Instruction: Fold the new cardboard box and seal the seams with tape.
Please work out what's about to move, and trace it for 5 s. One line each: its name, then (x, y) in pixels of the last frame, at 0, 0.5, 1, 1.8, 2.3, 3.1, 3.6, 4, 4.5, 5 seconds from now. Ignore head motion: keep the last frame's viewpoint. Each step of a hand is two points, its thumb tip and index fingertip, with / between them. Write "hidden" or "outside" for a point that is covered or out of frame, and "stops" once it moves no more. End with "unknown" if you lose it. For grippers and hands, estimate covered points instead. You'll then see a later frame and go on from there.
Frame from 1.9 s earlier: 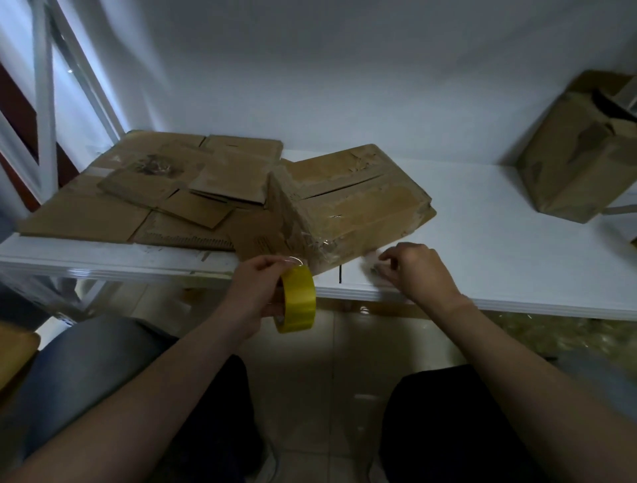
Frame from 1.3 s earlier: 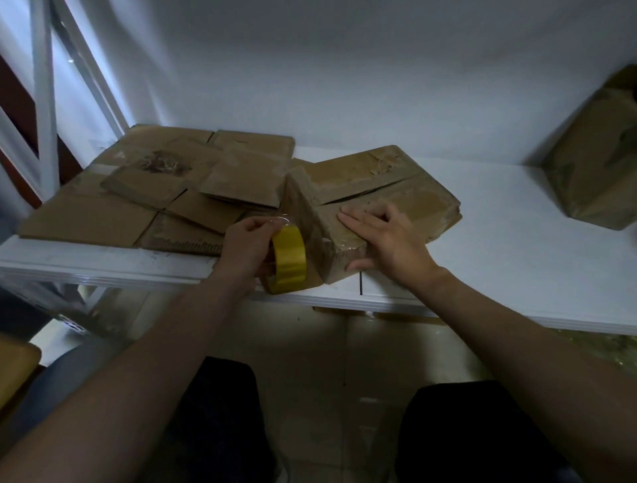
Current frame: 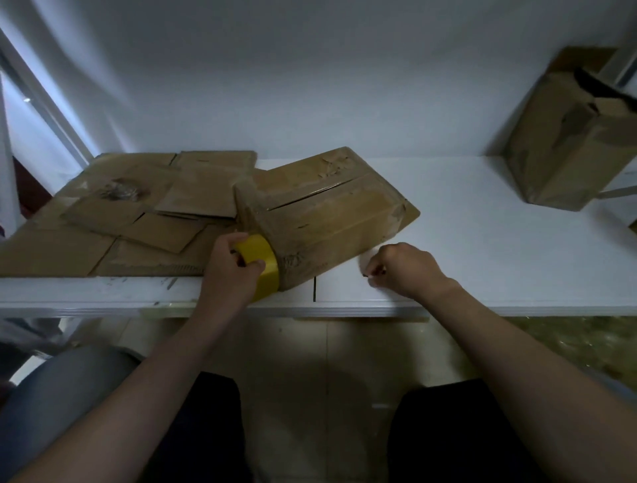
brown cardboard box with taped seams: (320, 217) (325, 214) (323, 207) (347, 190) (348, 194) (337, 226) (305, 252) (313, 250) (306, 255) (306, 255)
yellow tape roll: (256, 266) (273, 266) (273, 247) (275, 203) (275, 200) (237, 200) (237, 262) (228, 254) (236, 281) (275, 276)
small white box cutter: (374, 271) (437, 253) (440, 260) (445, 271) stops
left hand: (263, 257)/(247, 230) (279, 252)/(260, 222) (274, 240)/(250, 217) (275, 185)/(258, 173) (274, 187)/(257, 177) (282, 192)/(225, 177) (277, 273)/(229, 236) (259, 270)/(220, 230) (225, 247)/(221, 227) (248, 255)/(254, 257)
right hand: (370, 280)/(366, 274) (432, 262)/(431, 240) (397, 225)/(392, 189) (409, 194)/(400, 190) (403, 190)/(407, 190) (327, 191)/(310, 199) (343, 260)/(332, 240) (339, 277)/(335, 252) (266, 272)/(298, 234) (263, 304)/(263, 256)

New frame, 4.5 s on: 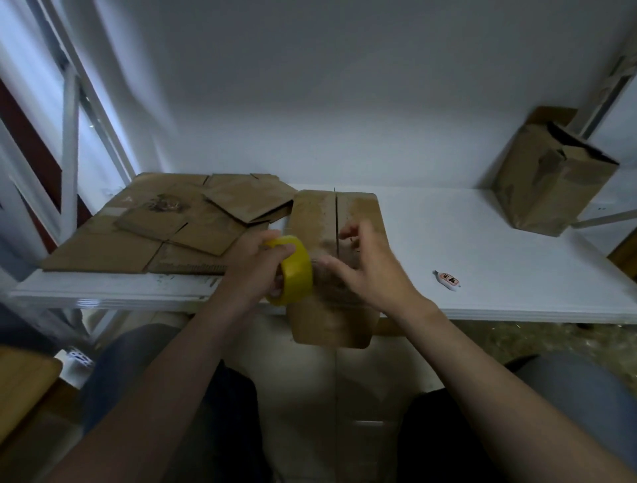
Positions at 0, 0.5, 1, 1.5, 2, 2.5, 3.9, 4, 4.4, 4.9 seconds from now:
yellow tape roll: (291, 269) (326, 279) (344, 273) (375, 287) (390, 283) (420, 278) (418, 266) (413, 262) (406, 262) (399, 263)
left hand: (287, 241)/(280, 228) (310, 245)/(313, 247) (309, 237)/(310, 236) (286, 221)/(288, 222) (263, 224)/(263, 226) (263, 222)/(264, 224) (271, 255)/(270, 255) (274, 257)/(276, 256) (274, 257)/(268, 249) (381, 279)/(382, 251)
right hand: (320, 259)/(340, 235) (319, 282)/(321, 245) (337, 277)/(337, 244) (354, 279)/(345, 252) (373, 278)/(366, 249) (389, 280)/(378, 256) (401, 285)/(390, 267) (399, 285)/(390, 267) (396, 287)/(389, 268) (384, 286)/(378, 268)

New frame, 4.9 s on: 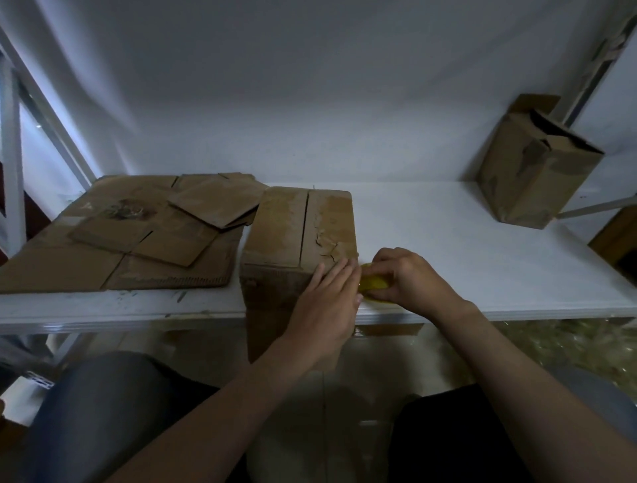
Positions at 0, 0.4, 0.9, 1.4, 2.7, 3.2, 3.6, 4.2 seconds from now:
brown cardboard box with taped seams: (301, 261) (299, 260) (301, 262) (300, 263) (317, 246) (302, 253) (297, 251) (294, 249)
yellow tape roll: (375, 283) (375, 284) (373, 283) (380, 272) (380, 272) (392, 271) stops
left hand: (361, 290)/(362, 258) (342, 292)/(328, 251) (275, 247)/(251, 225) (295, 272)/(264, 225) (300, 283)/(258, 238) (352, 269)/(342, 239) (342, 266)/(337, 239) (355, 267)/(337, 248)
right hand: (366, 295)/(358, 276) (364, 295)/(354, 274) (363, 294)/(352, 271) (317, 258)/(315, 235) (351, 273)/(365, 233) (370, 289)/(362, 249) (365, 293)/(369, 264) (362, 294)/(365, 266)

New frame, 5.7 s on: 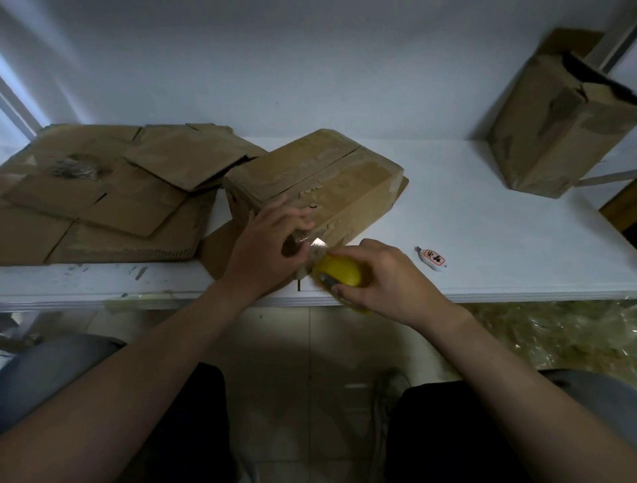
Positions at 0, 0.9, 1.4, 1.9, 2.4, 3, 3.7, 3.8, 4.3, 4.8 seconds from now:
yellow tape roll: (340, 278) (319, 270) (329, 277) (329, 275) (328, 277) (325, 278) (323, 283) (323, 285) (310, 297) (304, 299)
small white box cutter: (432, 259) (432, 259) (432, 259) (415, 261) (340, 225) (296, 239) (376, 245) (380, 244) (375, 269) (375, 269)
left hand: (308, 244)/(307, 229) (294, 239)/(293, 214) (324, 252)/(325, 266) (321, 248)/(304, 255) (321, 250)/(304, 251) (317, 250)/(302, 249) (318, 255)/(296, 249) (317, 257)/(296, 250) (308, 267)/(293, 257) (303, 271)/(293, 263)
right hand: (332, 288)/(326, 249) (305, 279)/(314, 233) (336, 263)/(326, 246) (413, 264)/(420, 267) (341, 232)/(335, 225) (300, 235)/(295, 238) (373, 245)/(366, 238) (381, 246)/(372, 238) (304, 221)/(299, 200) (282, 243)/(273, 206)

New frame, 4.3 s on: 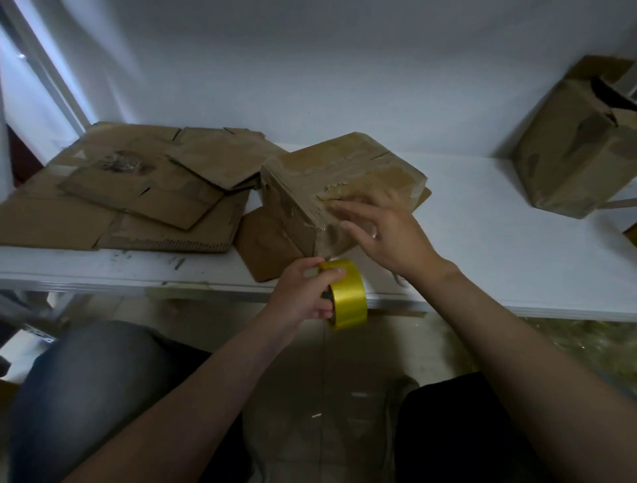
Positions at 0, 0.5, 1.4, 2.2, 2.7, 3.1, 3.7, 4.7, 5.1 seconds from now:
brown cardboard box with taped seams: (340, 193) (338, 193) (336, 180) (330, 167) stops
yellow tape roll: (343, 295) (338, 297) (285, 236) (307, 231) (290, 239) (290, 243) (290, 244) (297, 243) (280, 226)
left hand: (343, 267)/(326, 257) (337, 270)/(326, 263) (291, 212)/(274, 197) (311, 212)/(293, 178) (288, 206)/(287, 204) (290, 206)/(293, 207) (280, 208)/(284, 211) (292, 211)/(277, 199) (290, 222)/(274, 196)
right hand: (342, 223)/(337, 204) (316, 244)/(309, 209) (335, 217)/(328, 193) (309, 195)/(313, 198) (295, 199)/(295, 204) (297, 199)/(295, 205) (309, 202)/(303, 201) (295, 200)/(294, 203) (285, 201)/(298, 197)

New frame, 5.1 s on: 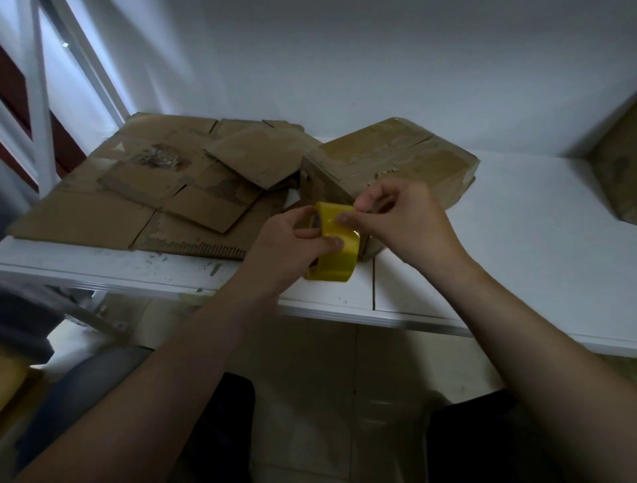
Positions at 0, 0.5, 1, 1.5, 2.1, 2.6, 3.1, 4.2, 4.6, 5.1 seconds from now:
brown cardboard box with taped seams: (388, 171) (384, 179) (384, 182) (392, 185) (385, 211) (416, 89) (412, 136) (476, 159) (595, 178) (602, 164)
yellow tape roll: (333, 242) (257, 211) (201, 216) (216, 217) (216, 217) (216, 217) (216, 217) (216, 217) (216, 217) hidden
left hand: (344, 238)/(324, 204) (264, 214)/(255, 218) (256, 202)/(238, 186) (344, 159)/(320, 135) (362, 170)/(344, 169) (351, 142)/(321, 66) (327, 48)/(325, 21) (439, 193)/(459, 100) (554, 203)/(599, 134) (588, 213)/(587, 166)
right hand: (339, 213)/(354, 208) (319, 214)/(325, 193) (356, 226)/(360, 185) (419, 232)/(420, 200) (447, 186)/(453, 193) (472, 143)/(541, 61) (616, 37)/(546, 58) (554, 193)/(601, 77) outside outside

